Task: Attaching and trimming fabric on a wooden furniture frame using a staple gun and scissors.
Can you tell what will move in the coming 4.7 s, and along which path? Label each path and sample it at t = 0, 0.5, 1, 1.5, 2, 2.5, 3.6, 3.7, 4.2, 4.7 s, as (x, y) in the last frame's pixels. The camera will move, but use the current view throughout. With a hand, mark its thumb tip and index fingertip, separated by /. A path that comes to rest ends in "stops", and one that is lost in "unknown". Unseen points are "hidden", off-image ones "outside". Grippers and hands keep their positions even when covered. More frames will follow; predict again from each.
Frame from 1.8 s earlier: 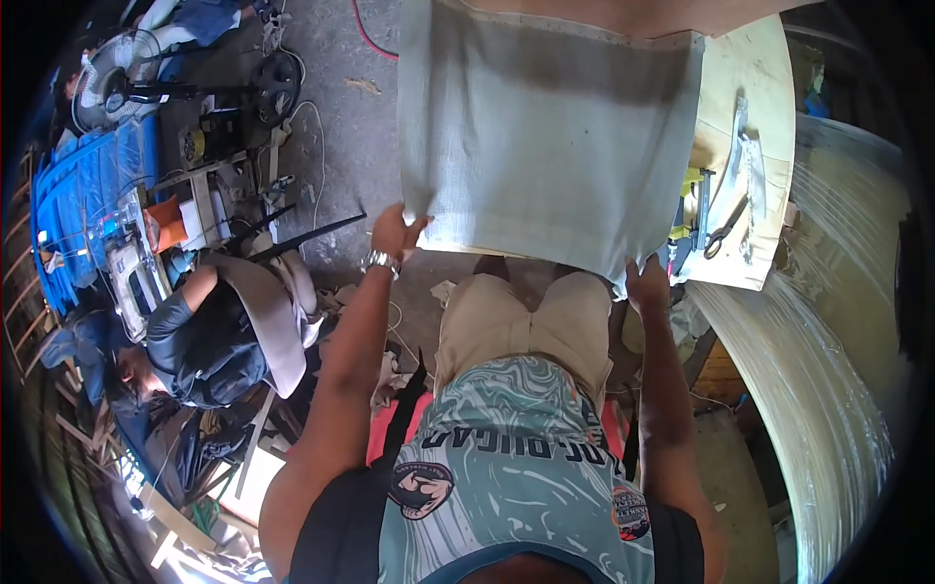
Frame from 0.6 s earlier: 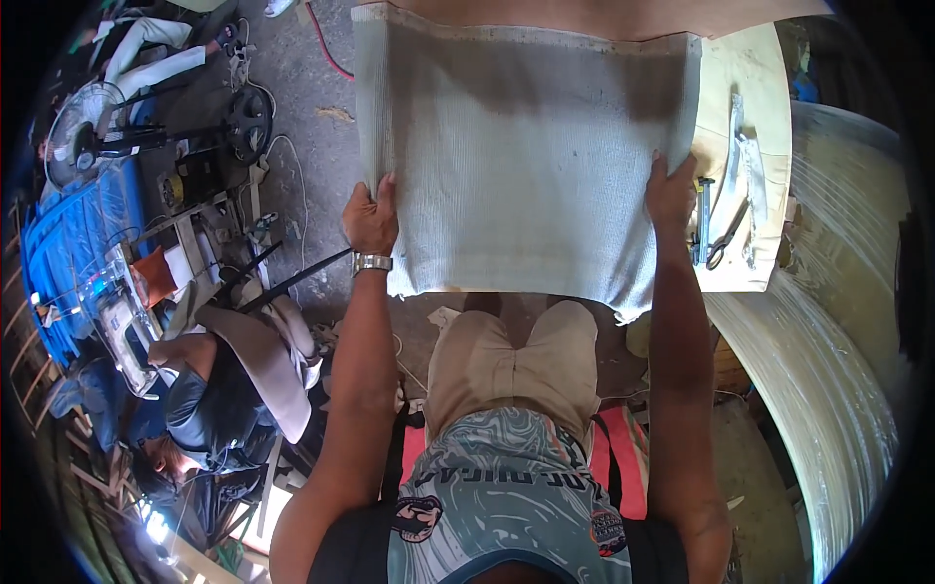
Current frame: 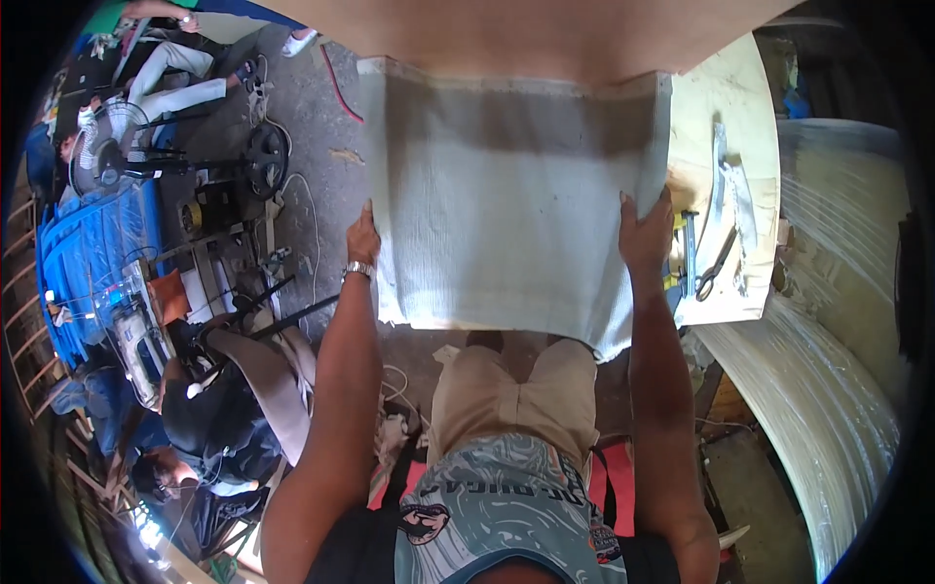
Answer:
gray woven fabric: (511, 204) (537, 213) (513, 201) (528, 208) (504, 212) (484, 211) (482, 188) (482, 189) (491, 199) (485, 202)
yellow pneumatic staple gun: (681, 248) (681, 248) (681, 248) (681, 248) (705, 277) (459, 286) (439, 238) (428, 237) (423, 245) (423, 244)
left hand: (374, 213)/(369, 200) (436, 211)/(435, 200) (407, 219)/(405, 207) (360, 224)/(362, 209) (395, 194)/(399, 203) (401, 223)/(403, 227) (406, 232)/(409, 245) (403, 230)/(408, 243) (406, 229)/(409, 242) (409, 256)/(409, 259)
right hand: (630, 199)/(669, 187) (492, 190)/(502, 153) (552, 368)/(557, 358) (649, 269)/(668, 253) (690, 294)/(699, 290) (487, 322)/(496, 311) (462, 270)/(462, 238) (450, 266)/(452, 237) (443, 269)/(448, 243) (442, 269)/(445, 238)

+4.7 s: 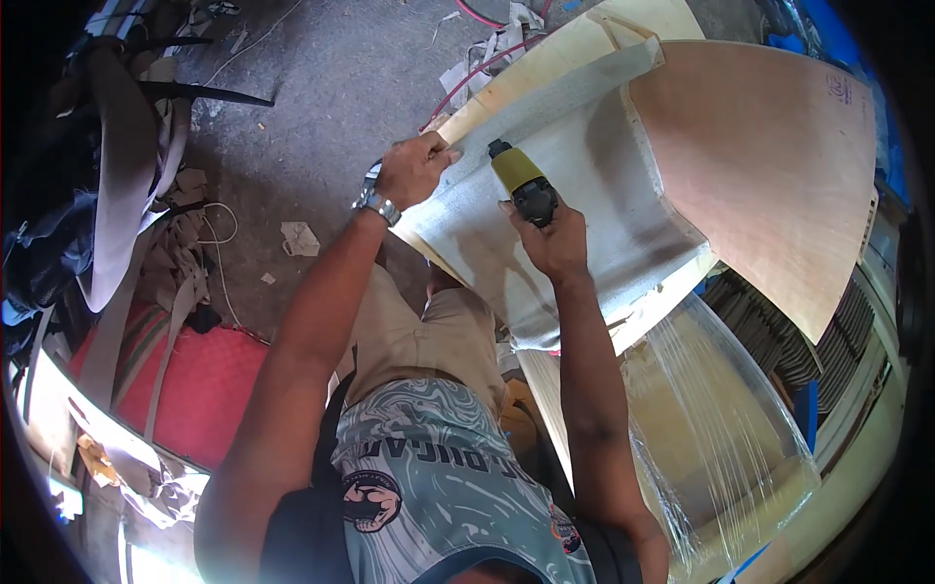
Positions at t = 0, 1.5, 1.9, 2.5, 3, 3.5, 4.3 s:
gray woven fabric: (567, 190) (550, 200) (544, 202) (578, 207) (590, 220) (595, 217) (591, 198)
yellow pneumatic staple gun: (522, 181) (462, 220) (445, 239) (421, 255) (517, 340) (556, 342) (701, 167)
left hand: (455, 156)/(442, 154) (410, 184)/(403, 187) (413, 188)/(407, 189) (396, 142)/(398, 149) (543, 98)/(528, 75) (556, 69)/(513, 52) (596, 70)/(571, 70)
right hand: (512, 214)/(529, 189) (467, 257)/(482, 214) (452, 277)/(467, 233) (425, 290)/(449, 249) (498, 353)/(511, 341) (537, 356)/(549, 340) (681, 189)/(682, 185)

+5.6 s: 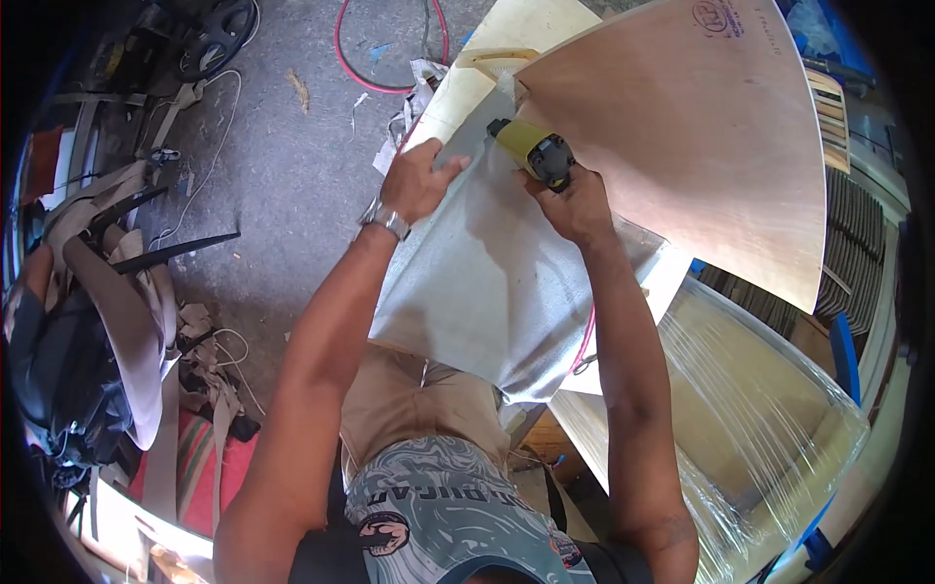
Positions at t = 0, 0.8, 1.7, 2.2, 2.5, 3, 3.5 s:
gray woven fabric: (504, 263) (485, 264) (508, 246) (516, 248) (498, 271) (499, 233) (494, 250)
yellow pneumatic staple gun: (532, 152) (529, 176) (463, 288) (493, 282) (486, 227) (464, 244) (441, 268)
left hand: (462, 154)/(438, 160) (446, 157)/(436, 164) (424, 187)/(409, 192) (394, 199)/(385, 207) (405, 200)/(398, 206) (413, 203)/(409, 206) (414, 204)/(407, 208)
right hand: (523, 182)/(536, 163) (514, 208)/(525, 194) (461, 322)/(472, 296) (472, 316)/(484, 295) (469, 258)/(484, 240) (456, 274)/(475, 257) (444, 304)/(455, 274)

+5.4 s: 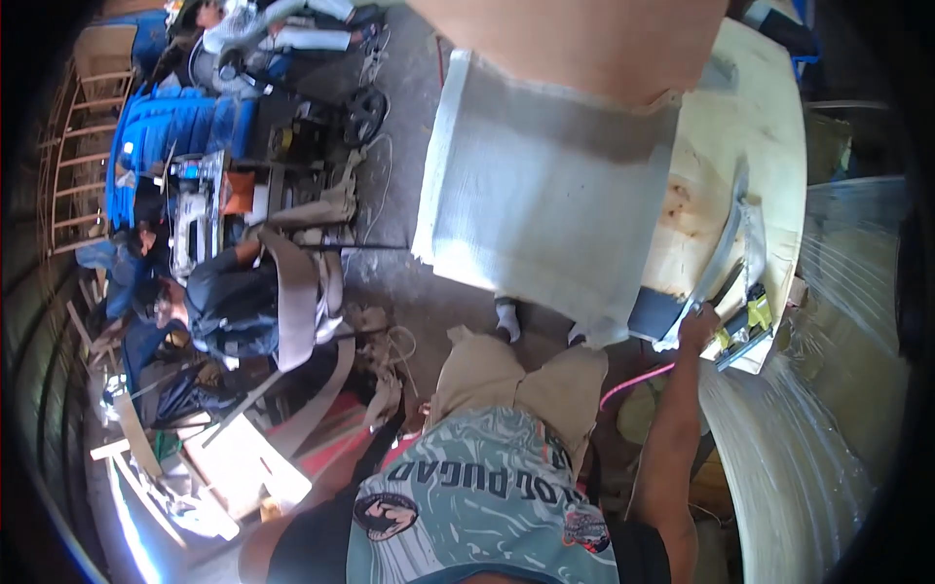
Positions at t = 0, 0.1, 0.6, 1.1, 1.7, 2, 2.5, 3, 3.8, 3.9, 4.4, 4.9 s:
gray woven fabric: (548, 197) (548, 197) (548, 197) (513, 210) (507, 206) (499, 223) (480, 236) (478, 236) (487, 230) (490, 229) (497, 223) (514, 209)
large black scissors: (723, 289) (719, 286) (715, 289) (670, 399) (447, 350) (438, 314) (434, 293) (429, 278) (419, 269) (419, 265) (421, 248) (423, 243)
left hand: (429, 420)/(435, 407) (429, 417)/(431, 408) (426, 365)/(419, 355) (444, 271)/(431, 250) (434, 266)/(430, 253) (421, 257)/(423, 256) (414, 270)/(410, 272) (413, 271)/(410, 272) (412, 258)/(409, 259) (412, 254)/(409, 259) stops
right hand: (695, 308)/(705, 304) (694, 304)/(700, 306) (703, 328)/(701, 331) (657, 404)/(655, 404) (450, 377)/(459, 374) (448, 355)/(468, 352) (439, 335)/(453, 327) (432, 321)/(445, 312) (412, 309)/(424, 308) (412, 303)/(421, 304) (410, 279)/(417, 283) (414, 260)/(420, 272)

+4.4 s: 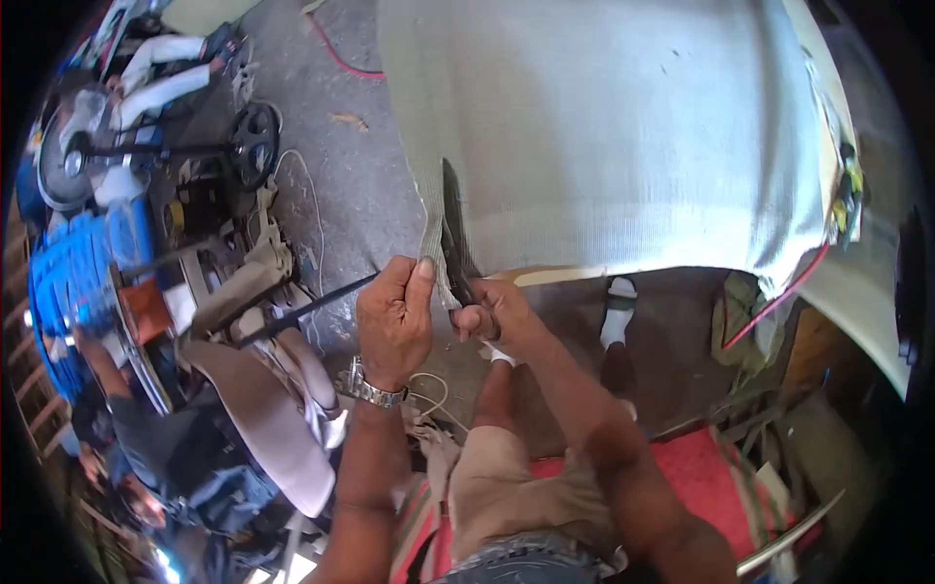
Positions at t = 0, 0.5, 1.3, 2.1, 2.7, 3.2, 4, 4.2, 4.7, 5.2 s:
gray woven fabric: (606, 134) (622, 103) (606, 90) (607, 90) (602, 79) (601, 64) (592, 56) (608, 62) stops
large black scissors: (459, 248) (461, 235) (452, 229) (450, 194) (444, 163) (440, 129) (456, 174) (464, 214) (421, 205) (382, 224)
left hand: (424, 266)/(420, 289) (421, 265)/(417, 281) (416, 197)/(401, 220) (398, 201)/(377, 223) (392, 200)/(373, 225) (382, 203)/(363, 228) (303, 125)/(309, 138) (316, 104)/(317, 104) (429, 250)/(423, 240) (390, 270)/(388, 263)
right hand: (459, 321)/(461, 319) (449, 281)/(463, 298) (429, 293)/(459, 299) (437, 260)/(454, 280) (443, 210)/(465, 246) (442, 171)/(453, 211) (460, 233)/(479, 263) (443, 284)/(488, 283) (392, 302)/(418, 282) (349, 315)/(393, 301)

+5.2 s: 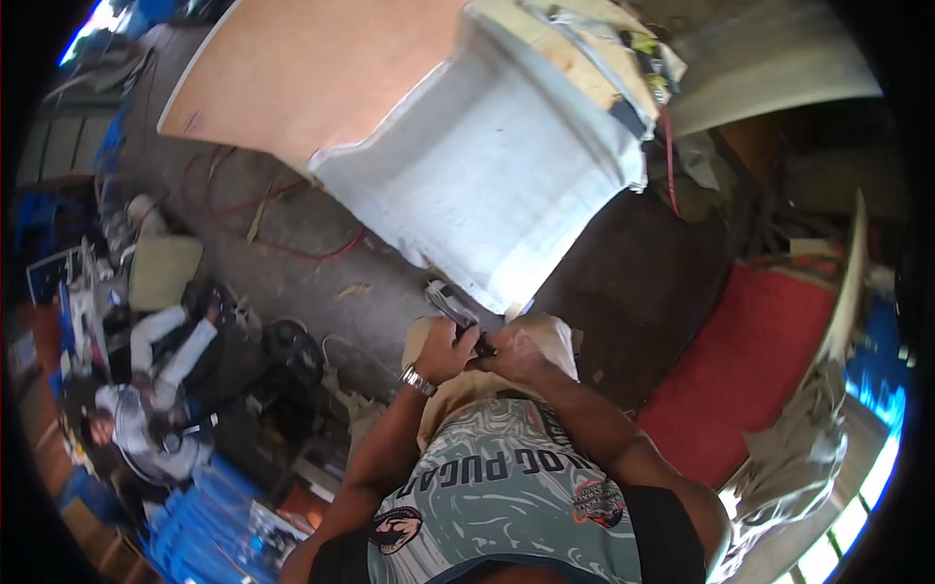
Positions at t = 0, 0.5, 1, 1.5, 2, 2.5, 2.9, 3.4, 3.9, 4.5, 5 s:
gray woven fabric: (489, 168) (489, 168) (489, 168) (489, 168) (475, 185) (460, 172) (456, 166) (459, 177) (455, 177) (444, 175) (436, 172)
large black scissors: (460, 317) (421, 315) (428, 321) (471, 363) (493, 308) (452, 249) (450, 246) (440, 241) (433, 234) (416, 216) (407, 204)
left hand: (480, 330)/(475, 330) (431, 328)/(429, 324) (435, 340)/(434, 337) (426, 276)/(416, 262) (415, 273)/(409, 275) (451, 280)/(440, 279) (433, 294)/(428, 289) (420, 304)/(416, 297) (413, 305)/(408, 298) (400, 311)/(393, 303) (387, 316)/(379, 311)
right hand: (474, 365)/(487, 347) (416, 359)/(428, 349) (426, 373)/(435, 364) (453, 391)/(449, 383) (489, 346)/(507, 331) (461, 288)/(467, 276) (456, 291)/(467, 281) (449, 285)/(460, 276) (438, 275)/(452, 265) (423, 257)/(436, 244) (411, 248)/(428, 233)

